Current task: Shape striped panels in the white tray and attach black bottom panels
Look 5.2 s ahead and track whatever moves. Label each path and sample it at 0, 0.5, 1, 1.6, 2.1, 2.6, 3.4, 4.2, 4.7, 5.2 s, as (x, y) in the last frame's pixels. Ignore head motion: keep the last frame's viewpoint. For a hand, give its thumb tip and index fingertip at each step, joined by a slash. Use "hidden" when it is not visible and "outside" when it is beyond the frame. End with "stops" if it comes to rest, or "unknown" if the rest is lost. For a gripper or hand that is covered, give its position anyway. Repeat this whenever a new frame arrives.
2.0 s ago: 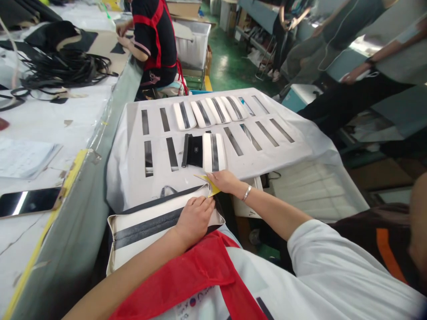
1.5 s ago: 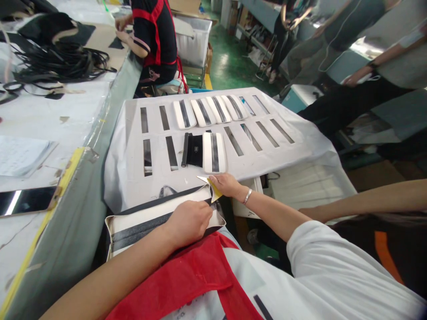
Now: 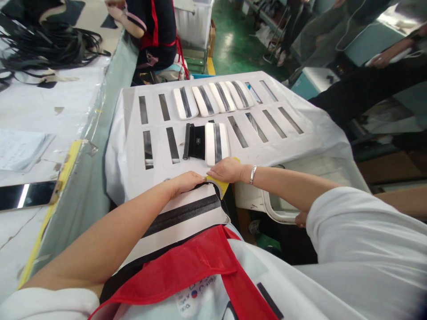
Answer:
yellow plastic scraper: (222, 183) (225, 190) (224, 197) (225, 199) (225, 198) (237, 218) (227, 218) (224, 213) (222, 206) (220, 202)
black bag with white striped base: (173, 218) (175, 219) (176, 216) (172, 216) (174, 216) (166, 223) (162, 222) (158, 222) (159, 218) (161, 216)
left hand: (208, 179)/(204, 188) (209, 183)/(210, 185) (214, 185)/(216, 180) (213, 183)/(210, 187) (210, 183)/(213, 183) (220, 231)/(215, 197) (212, 226)/(214, 201) (219, 228)/(212, 197) (215, 219)/(207, 192) (216, 213)/(207, 189)
right hand: (207, 173)/(216, 175) (211, 178)/(219, 180) (216, 184)/(222, 187) (216, 189)/(222, 190) (216, 186)/(225, 189) (234, 208)/(237, 210) (227, 210)/(232, 210) (225, 203)/(230, 210) (217, 197)/(223, 197) (214, 195)/(219, 191)

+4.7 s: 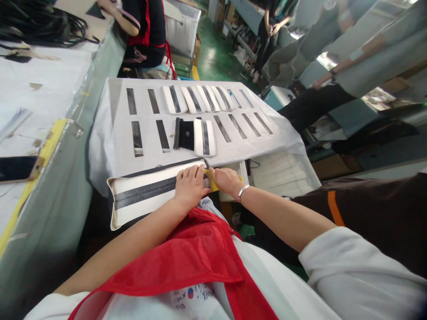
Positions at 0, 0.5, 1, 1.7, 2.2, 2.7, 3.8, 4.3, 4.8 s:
yellow plastic scraper: (213, 181) (212, 177) (236, 154) (199, 150) (218, 155) (201, 161) (117, 172) (115, 173) (119, 174)
black bag with white striped base: (159, 188) (160, 188) (162, 188) (161, 187) (165, 189) (158, 187) hidden (168, 187) (171, 189)
left hand: (209, 188)/(203, 165) (210, 184)/(202, 164) (195, 171)/(191, 155) (204, 171)/(202, 167) (200, 173)/(204, 165) (127, 172)/(130, 156) unknown
right hand: (210, 171)/(213, 175) (207, 170)/(210, 169) (224, 141)/(220, 153) (201, 129)/(196, 148) (220, 137)/(209, 154) (189, 144)/(196, 161) (90, 179)/(112, 172) (90, 185)/(111, 175) (93, 186)/(112, 176)

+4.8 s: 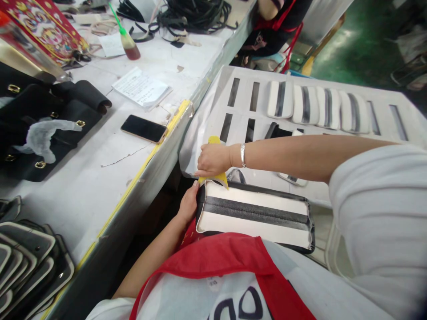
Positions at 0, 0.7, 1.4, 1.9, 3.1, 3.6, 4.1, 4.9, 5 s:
yellow plastic scraper: (214, 172) (218, 171) (220, 176) (235, 187) (187, 292) (170, 270) (177, 261) (188, 249) (184, 247)
black bag with white striped base: (255, 215) (257, 212) (256, 210) (258, 211) (253, 222) (249, 222) (252, 215) (253, 212) (253, 211)
left hand: (196, 185)/(204, 184) (199, 182)/(208, 192) (204, 182)/(207, 175) (210, 183)/(212, 176) (200, 207)/(206, 195) (187, 197)/(206, 195) (193, 195)/(214, 207) (200, 190)/(205, 188) (205, 193)/(202, 182)
right hand: (195, 176)/(206, 170) (197, 176)/(207, 172) (200, 177)/(211, 174) (208, 176)/(222, 177) (195, 245)/(188, 255) (186, 234)/(179, 245) (189, 234)/(181, 245) (194, 229)/(189, 238) (193, 228)/(187, 233)

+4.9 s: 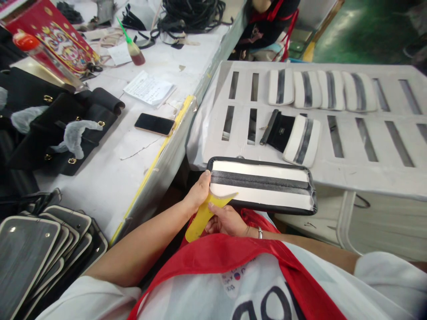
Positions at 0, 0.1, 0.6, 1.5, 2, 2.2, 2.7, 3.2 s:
yellow plastic scraper: (205, 213) (202, 212) (202, 213) (232, 206) (146, 158) (128, 167) (135, 162) (135, 162)
left hand: (211, 169)/(214, 170) (215, 171)/(211, 165) (237, 182)/(240, 163) (201, 163)/(201, 155) unknown
right hand: (208, 204)/(204, 212) (206, 204)/(202, 208) (210, 208)/(209, 207) (239, 206)/(236, 219) (138, 158)/(139, 163) (114, 170)/(128, 172) (321, 170)/(307, 167) (300, 165)/(288, 159)

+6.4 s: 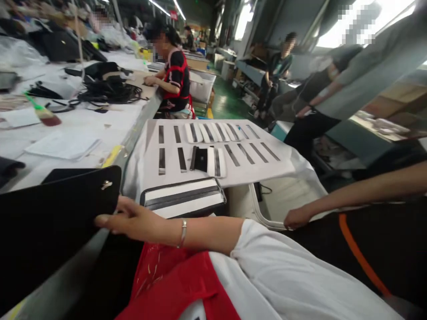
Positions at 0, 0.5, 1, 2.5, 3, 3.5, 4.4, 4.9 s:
black bottom panel with metal feet: (43, 231) (176, 210) (181, 198) (191, 194) (179, 194) (183, 197) (180, 198) (182, 204)
right hand: (95, 214)/(92, 218) (223, 188)/(222, 195) (224, 190)/(226, 194) (220, 188)/(223, 195) unknown

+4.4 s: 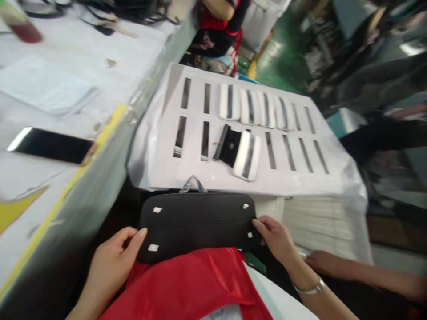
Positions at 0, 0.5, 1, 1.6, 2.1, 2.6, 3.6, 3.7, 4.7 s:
black bottom panel with metal feet: (199, 225) (199, 230) (212, 226) (217, 224) (214, 233) (216, 239) (210, 230) (208, 229) (201, 225)

